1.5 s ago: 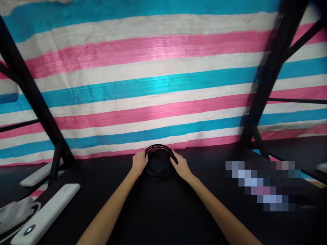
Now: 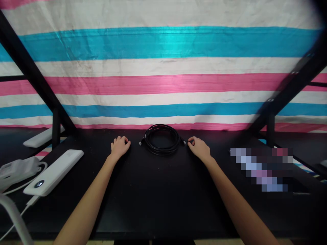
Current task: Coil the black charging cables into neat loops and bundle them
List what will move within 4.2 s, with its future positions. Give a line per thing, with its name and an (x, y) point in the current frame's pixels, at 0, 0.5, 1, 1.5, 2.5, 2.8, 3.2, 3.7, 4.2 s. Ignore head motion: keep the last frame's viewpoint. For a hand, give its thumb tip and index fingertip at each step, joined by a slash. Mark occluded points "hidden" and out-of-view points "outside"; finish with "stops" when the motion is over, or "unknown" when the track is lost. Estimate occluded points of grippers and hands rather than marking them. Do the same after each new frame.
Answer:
bundle of coiled black cables: (162, 139) (162, 139) (162, 139) (153, 140) (117, 137) (113, 138) (110, 138) stops
left hand: (129, 141)/(128, 143) (130, 142)/(128, 143) (136, 135)/(135, 135) (164, 155)/(161, 149) (123, 149)/(121, 146) (124, 148)/(121, 145) (121, 145)/(117, 147) (119, 142)/(121, 140) (116, 143)/(117, 142)
right hand: (190, 143)/(189, 141) (189, 143)/(189, 142) (182, 138)/(181, 139) (177, 144)/(173, 142) (175, 148)/(172, 145) stops

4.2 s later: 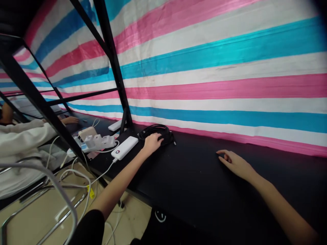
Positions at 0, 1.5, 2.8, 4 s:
black charging cable: hidden (148, 119) (201, 154) (205, 151)
left hand: (163, 138)/(163, 138) (149, 119)/(150, 121) (213, 168)/(205, 166) (206, 153)/(199, 144)
right hand: (220, 157)/(217, 154) (218, 157)/(216, 153) (220, 156)/(216, 152) (223, 145)/(217, 141)

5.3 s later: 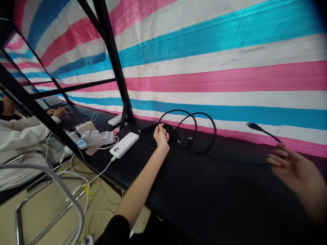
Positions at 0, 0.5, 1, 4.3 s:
black charging cable: (190, 132) (190, 134) (218, 157) (195, 128)
left hand: (160, 121)/(164, 125) (157, 117)/(160, 126) (197, 134)/(195, 144) (129, 112)/(130, 111)

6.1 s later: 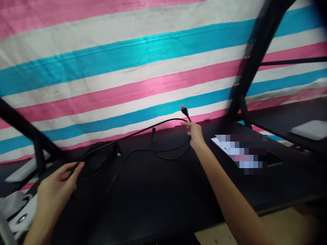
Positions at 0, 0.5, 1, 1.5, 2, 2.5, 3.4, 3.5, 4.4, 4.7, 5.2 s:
black charging cable: (146, 142) (138, 138) (154, 142) (141, 144) (131, 148) (125, 164) (137, 161) (139, 161) (135, 156) (150, 158) (134, 132)
left hand: (84, 167)/(79, 168) (69, 164)/(75, 169) (100, 165)/(97, 158) (169, 148)/(168, 142) (94, 156)/(71, 144) (61, 174)/(53, 162) (109, 167)/(106, 160) (113, 168)/(113, 160) (110, 160)/(113, 157) (144, 155)/(143, 157) (129, 109)/(125, 126)
right hand: (183, 122)/(182, 124) (180, 123)/(183, 127) (166, 131)/(175, 137) (156, 134)/(151, 137) (173, 125)/(173, 126) (190, 121)/(191, 120) (170, 135)/(171, 133) (171, 134)/(172, 132) (164, 131)/(167, 132) (163, 127)/(153, 132) (165, 124)/(160, 124)

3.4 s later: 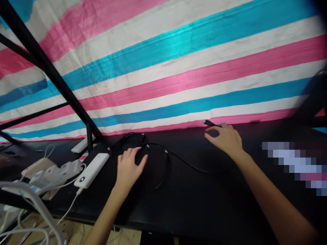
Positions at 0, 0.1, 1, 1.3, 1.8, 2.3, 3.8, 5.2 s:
black charging cable: (168, 155) (169, 155) (171, 150) (188, 154) (173, 125) (161, 124) (150, 141) (160, 140)
left hand: (143, 156)/(141, 149) (146, 157)/(146, 150) (150, 149)/(150, 147) (185, 150)/(181, 152) (171, 102)/(164, 119) (153, 98)/(148, 116) (121, 133)/(125, 139) (139, 130)/(136, 147)
right hand: (206, 134)/(207, 132) (207, 134)/(208, 131) (203, 128)/(206, 130) (204, 124)/(190, 128) (206, 121)/(198, 121) (180, 162)/(177, 154) (212, 121)/(211, 124) (174, 133)/(179, 148)

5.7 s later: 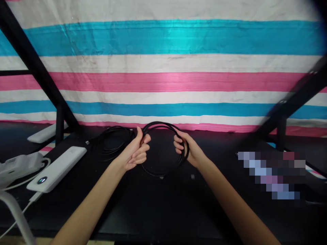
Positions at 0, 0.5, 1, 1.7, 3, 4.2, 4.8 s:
black charging cable: (163, 148) (165, 145) (176, 134) (166, 147) (170, 147) (172, 138) (172, 138)
black charging cable: hidden hidden hidden hidden hidden (100, 127) (146, 133)
left hand: (140, 126)/(144, 142) (145, 130)/(146, 145) (160, 145)/(137, 136) (154, 138)/(155, 142) (156, 148)/(151, 136) (108, 128)/(104, 129) (124, 144)/(126, 147)
right hand: (176, 131)/(174, 134) (182, 127)/(183, 140) (203, 124)/(196, 135) (176, 134)/(176, 133) (183, 139)/(183, 132) (177, 143)/(172, 141) (179, 143)/(173, 126)

